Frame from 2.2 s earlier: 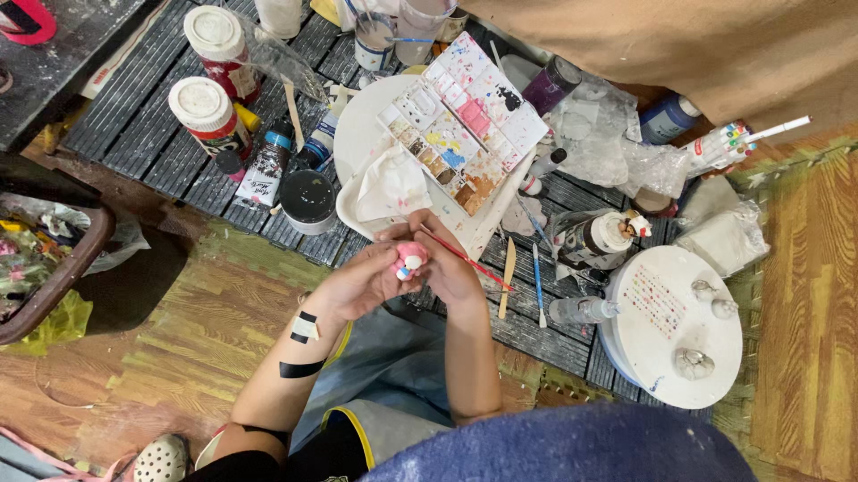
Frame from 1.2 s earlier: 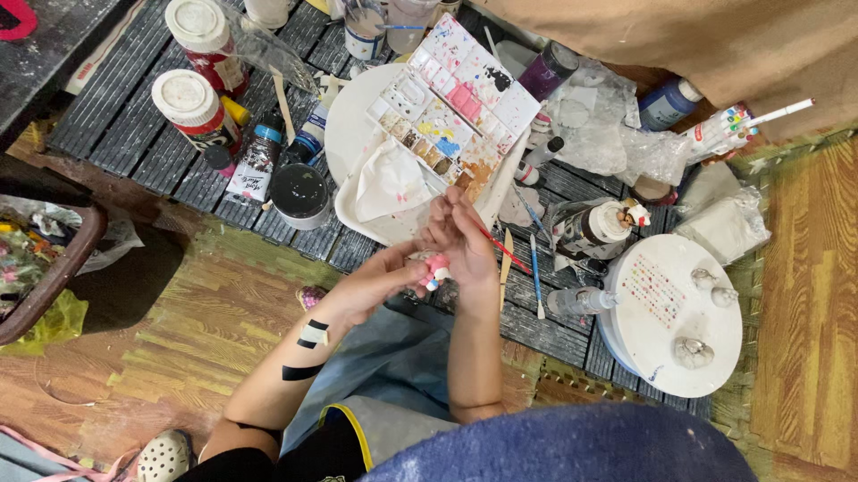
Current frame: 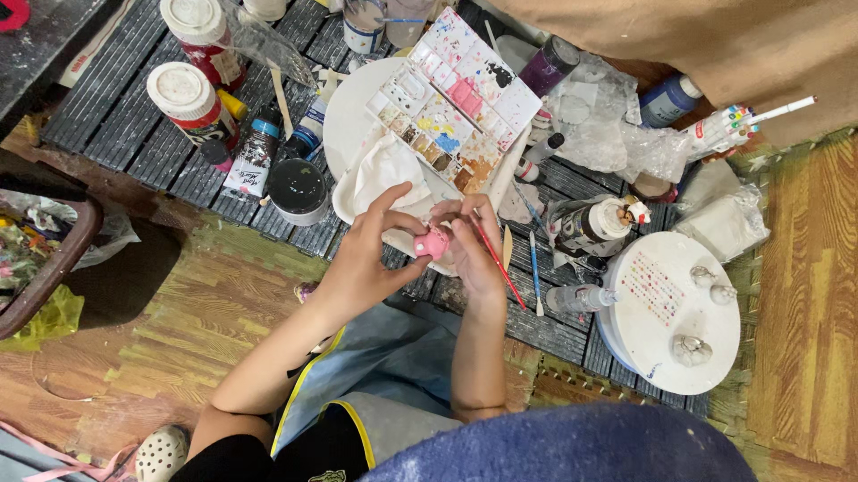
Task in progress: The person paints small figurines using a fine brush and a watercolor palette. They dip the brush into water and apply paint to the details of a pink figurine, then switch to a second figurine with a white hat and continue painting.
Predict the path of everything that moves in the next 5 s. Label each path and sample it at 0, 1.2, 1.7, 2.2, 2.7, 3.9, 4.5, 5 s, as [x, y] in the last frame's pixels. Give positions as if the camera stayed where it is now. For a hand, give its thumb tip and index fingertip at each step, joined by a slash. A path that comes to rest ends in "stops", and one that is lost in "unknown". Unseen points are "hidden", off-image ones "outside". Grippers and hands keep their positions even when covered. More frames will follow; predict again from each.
pink figurine keychain: [430, 245] [365, 168] [343, 130] [334, 128] [332, 126] [333, 127] [358, 138] [437, 163]
red paintbrush: [499, 262] [546, 200] [465, 76] outside hidden [383, 38] stops
left hand: [425, 260]/[406, 185] [366, 180]/[330, 139] [350, 148]/[308, 122] [339, 146]/[303, 124] [332, 135]/[308, 120] [323, 136]/[313, 123] [341, 139]/[339, 125] [419, 152]/[428, 147]
right hand: [456, 221]/[464, 212] [523, 156]/[506, 165] [441, 67]/[428, 56] outside outside [374, 98]/[374, 56] [380, 141]/[376, 133] [487, 136]/[488, 129]

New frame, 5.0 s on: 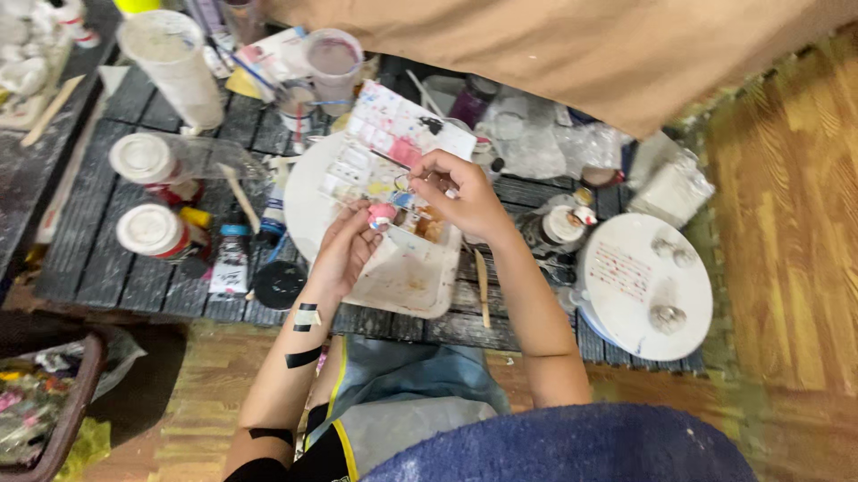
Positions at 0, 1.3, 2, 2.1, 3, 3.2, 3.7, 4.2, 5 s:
pink figurine keychain: [381, 216] [455, 236] [459, 240] [458, 240] [388, 247] [374, 263] [369, 281] [410, 297] [417, 304]
left hand: [360, 211]/[369, 203] [441, 239]/[431, 227] [443, 241]/[434, 230] [442, 242]/[435, 231] [376, 251]/[375, 242] [361, 268]/[363, 260] [355, 286]/[365, 270] [395, 303]/[394, 290] [406, 308]/[397, 295]
right hand: [414, 185]/[413, 179] [478, 246]/[487, 236] [480, 244]/[487, 237] [479, 244]/[486, 236] [507, 275]/[509, 270] [465, 310]/[466, 292] [484, 309]/[481, 299] [469, 312]/[474, 311] [448, 311]/[454, 306]

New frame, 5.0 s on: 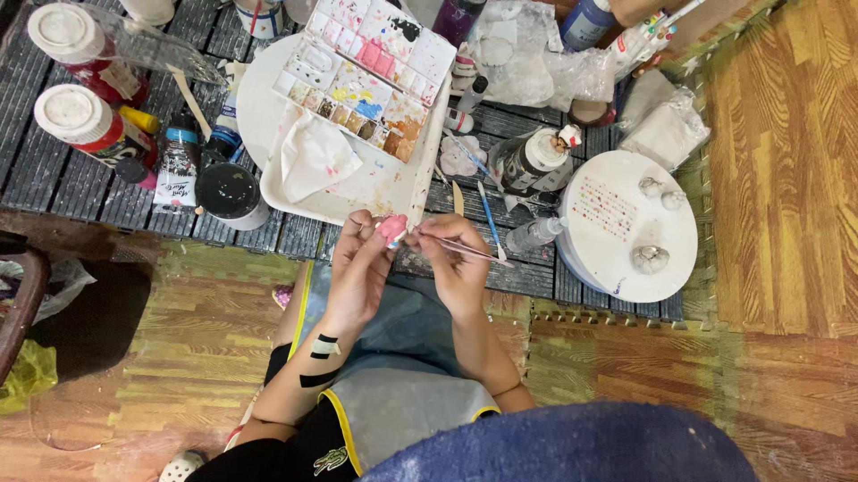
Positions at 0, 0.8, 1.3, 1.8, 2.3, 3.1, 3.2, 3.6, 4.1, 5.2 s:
pink figurine keychain: [393, 229] [395, 231] [397, 233] [398, 232] [367, 224] [347, 219] [341, 219] [266, 218] [107, 262] [104, 259]
pale pink slim craft tool: [457, 246] [459, 248] [459, 244] [457, 243] [464, 238] [448, 209] stops
left hand: [381, 232]/[372, 220] [390, 239]/[372, 227] [390, 239]/[375, 228] [388, 237]/[377, 229] [357, 226]/[351, 217] [335, 219]/[337, 216] [329, 218]/[332, 215] [249, 223]/[253, 212] [84, 275]/[87, 242] [85, 270]/[86, 246]
right hand: [425, 238]/[432, 233] [421, 237]/[426, 235] [423, 236]/[427, 234] [425, 237]/[429, 236] [450, 243]/[462, 250] [486, 215]/[495, 193] [488, 215]/[496, 192] [490, 203]/[503, 191] [256, 249]/[218, 192] [236, 218]/[184, 191]

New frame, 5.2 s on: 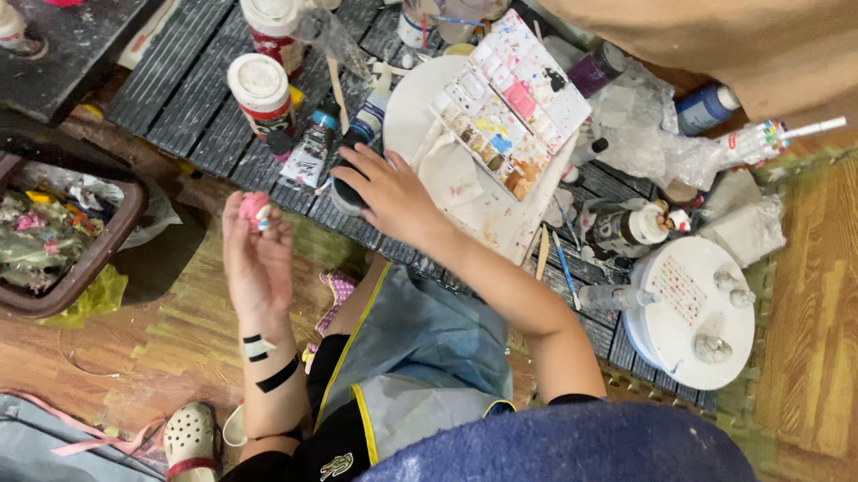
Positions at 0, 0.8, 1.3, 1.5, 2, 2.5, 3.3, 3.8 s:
pink figurine keychain: [255, 210] [403, 214] [471, 245] [485, 254] [494, 260] [457, 238] [340, 177] [354, 178]
metal tweezers: hidden hidden [541, 267] [544, 274] [540, 278] [548, 275] [522, 282] [526, 277]
left hand: [243, 216]/[241, 193] [387, 216]/[388, 181] [456, 250]/[450, 215] [469, 258]/[463, 225] [478, 266]/[469, 232] [443, 243]/[430, 215] [332, 182]/[300, 167] [350, 183]/[320, 167]
right hand: [362, 202]/[336, 168] [434, 282]/[424, 258] [528, 264]/[529, 259] [524, 269]/[535, 265] [523, 272]/[533, 269] [533, 270]/[548, 271] [493, 271]/[519, 259] [491, 265]/[511, 255]

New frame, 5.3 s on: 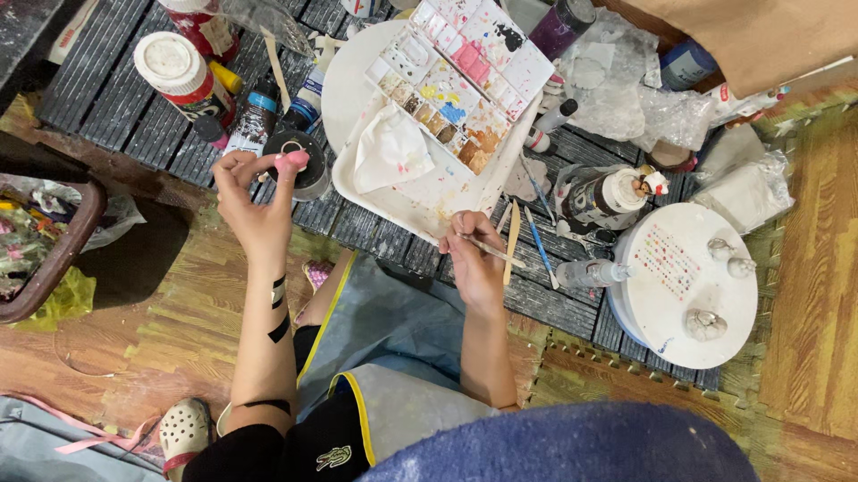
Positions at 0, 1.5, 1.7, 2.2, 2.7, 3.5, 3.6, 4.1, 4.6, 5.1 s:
pink figurine keychain: [292, 159] [297, 159] [297, 159] [297, 159] [297, 159] [297, 159] [293, 163] [287, 169] [388, 234] [400, 243]
metal tweezers: [491, 250] [441, 271] [437, 269] [410, 267] [388, 252] [521, 255] [514, 255] [498, 256] [446, 264] [462, 248]
left hand: [291, 160]/[253, 160] [442, 277]/[425, 268] [446, 271]/[437, 278] [411, 270]/[407, 281] [389, 249]/[389, 266] [293, 186]/[263, 169] [295, 179]/[266, 159] [289, 177]/[289, 168] [368, 229]/[402, 231] [384, 240]/[410, 235]
right hand: [455, 236]/[467, 233] [429, 245]/[454, 232] [442, 235]/[463, 226] [489, 230]/[499, 220] [501, 234]/[513, 233] [498, 238]/[507, 237] [500, 241]/[511, 242] [485, 249]/[492, 244] [427, 258]/[437, 251] [444, 247]/[468, 240]

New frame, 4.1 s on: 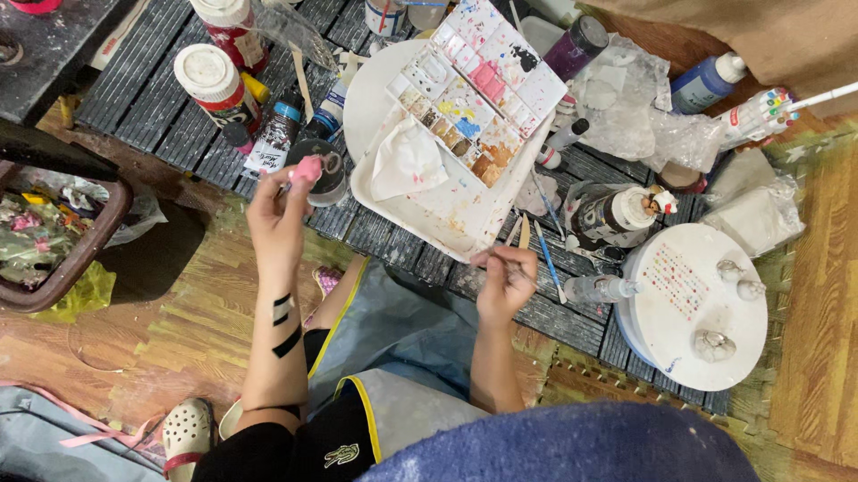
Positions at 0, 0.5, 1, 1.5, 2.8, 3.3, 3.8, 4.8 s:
pink figurine keychain: [307, 170] [401, 235] [413, 244] stops
metal tweezers: [507, 262] [457, 266] [474, 252] [474, 250] [481, 249] [482, 248] [484, 248] [496, 243]
left hand: [308, 178]/[309, 170] [383, 230]/[415, 233] [397, 241]/[423, 238] [400, 245]/[413, 247] [407, 248]/[420, 249] stops
right hand: [495, 255]/[502, 251] [438, 260]/[448, 254] [456, 249]/[479, 244] [456, 247]/[477, 240] [467, 245]/[486, 240] [468, 244]/[487, 239] [469, 244]/[488, 240] [478, 235]/[497, 235]

